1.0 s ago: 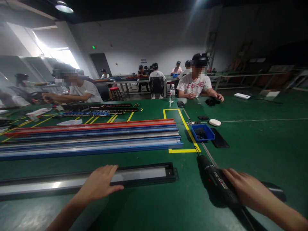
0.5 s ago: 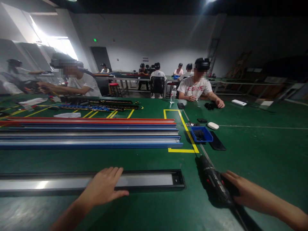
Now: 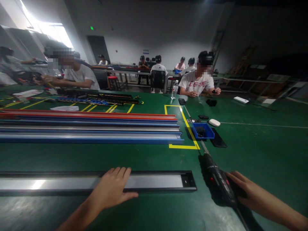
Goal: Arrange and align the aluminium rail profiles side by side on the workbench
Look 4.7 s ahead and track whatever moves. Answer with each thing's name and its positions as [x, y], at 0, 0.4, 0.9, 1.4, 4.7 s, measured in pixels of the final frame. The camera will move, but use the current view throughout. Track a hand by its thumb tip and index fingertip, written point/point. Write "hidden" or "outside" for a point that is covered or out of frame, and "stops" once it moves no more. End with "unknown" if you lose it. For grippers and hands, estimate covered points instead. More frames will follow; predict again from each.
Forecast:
black-edged aluminium rail: [96, 182] [112, 184] stops
blue-edged aluminium rail: [91, 138] [91, 138] [91, 138] [89, 139] [105, 151]
left hand: [136, 191]/[129, 170] [135, 187]/[133, 165] [102, 139]/[103, 139] [101, 141]/[101, 140] [89, 152]/[86, 155]
right hand: [239, 193]/[222, 176] [222, 163]/[214, 150] [179, 136]/[177, 136] [179, 137]/[176, 134] [183, 147]/[178, 146]

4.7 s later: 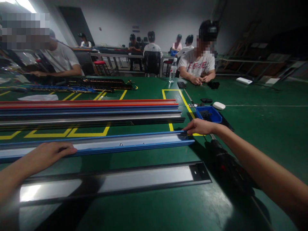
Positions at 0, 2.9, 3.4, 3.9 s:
blue-edged aluminium rail: [96, 146] [104, 161] stops
black-edged aluminium rail: [91, 122] [86, 122] [83, 125] [92, 128]
left hand: [76, 148]/[74, 151] [96, 122]/[96, 123] [94, 125]/[93, 130] [91, 129]/[90, 133]
right hand: [188, 134]/[181, 133] [187, 114]/[181, 115] [177, 117]/[173, 118] [178, 120]/[173, 121]

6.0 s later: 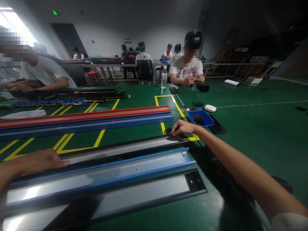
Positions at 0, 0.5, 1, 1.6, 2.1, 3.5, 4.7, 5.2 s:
black-edged aluminium rail: [96, 155] [95, 159] [92, 159] [89, 160] stops
blue-edged aluminium rail: [87, 127] [87, 127] [87, 127] [87, 127] [87, 127] [71, 135] [81, 138] [81, 138]
left hand: [70, 160]/[49, 173] [69, 165]/[46, 173] [75, 154]/[62, 160] [96, 127]/[94, 124] [98, 132]/[97, 123] [97, 131]/[95, 130] [97, 132]/[93, 136] [97, 132]/[93, 136]
right hand: [173, 136]/[172, 136] [175, 140]/[173, 139] [176, 139]/[173, 139] [165, 120]/[164, 120] [160, 122]/[160, 114] [169, 120]/[165, 118] [171, 125]/[171, 126] [172, 125]/[172, 125]

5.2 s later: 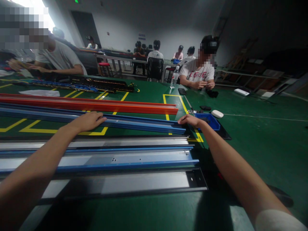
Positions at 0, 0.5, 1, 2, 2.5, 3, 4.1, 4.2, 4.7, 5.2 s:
blue-edged aluminium rail: [94, 121] [94, 121] [94, 121] [95, 122] [97, 124] [98, 125] [100, 131] stops
left hand: [106, 119]/[101, 122] [107, 119]/[101, 122] [107, 119]/[102, 122] [106, 119]/[100, 122] [105, 121]/[95, 126] [104, 122]/[95, 126] [102, 127]/[89, 132] stops

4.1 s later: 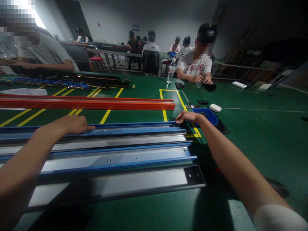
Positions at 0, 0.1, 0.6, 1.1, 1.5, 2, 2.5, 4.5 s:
left hand: [96, 126]/[82, 132] [95, 126]/[81, 132] [96, 126]/[82, 132] [96, 126]/[82, 132] [96, 125]/[82, 133] [96, 126]/[82, 132] [96, 125]/[81, 133] [87, 122]/[69, 131]

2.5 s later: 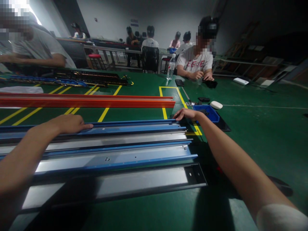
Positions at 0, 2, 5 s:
red aluminium rail: [87, 101] [87, 101] [94, 97]
left hand: [94, 124]/[79, 131] [84, 121]/[66, 130] [73, 105]/[75, 102]
right hand: [176, 121]/[173, 121] [177, 121]/[176, 122] [185, 106]/[181, 104]

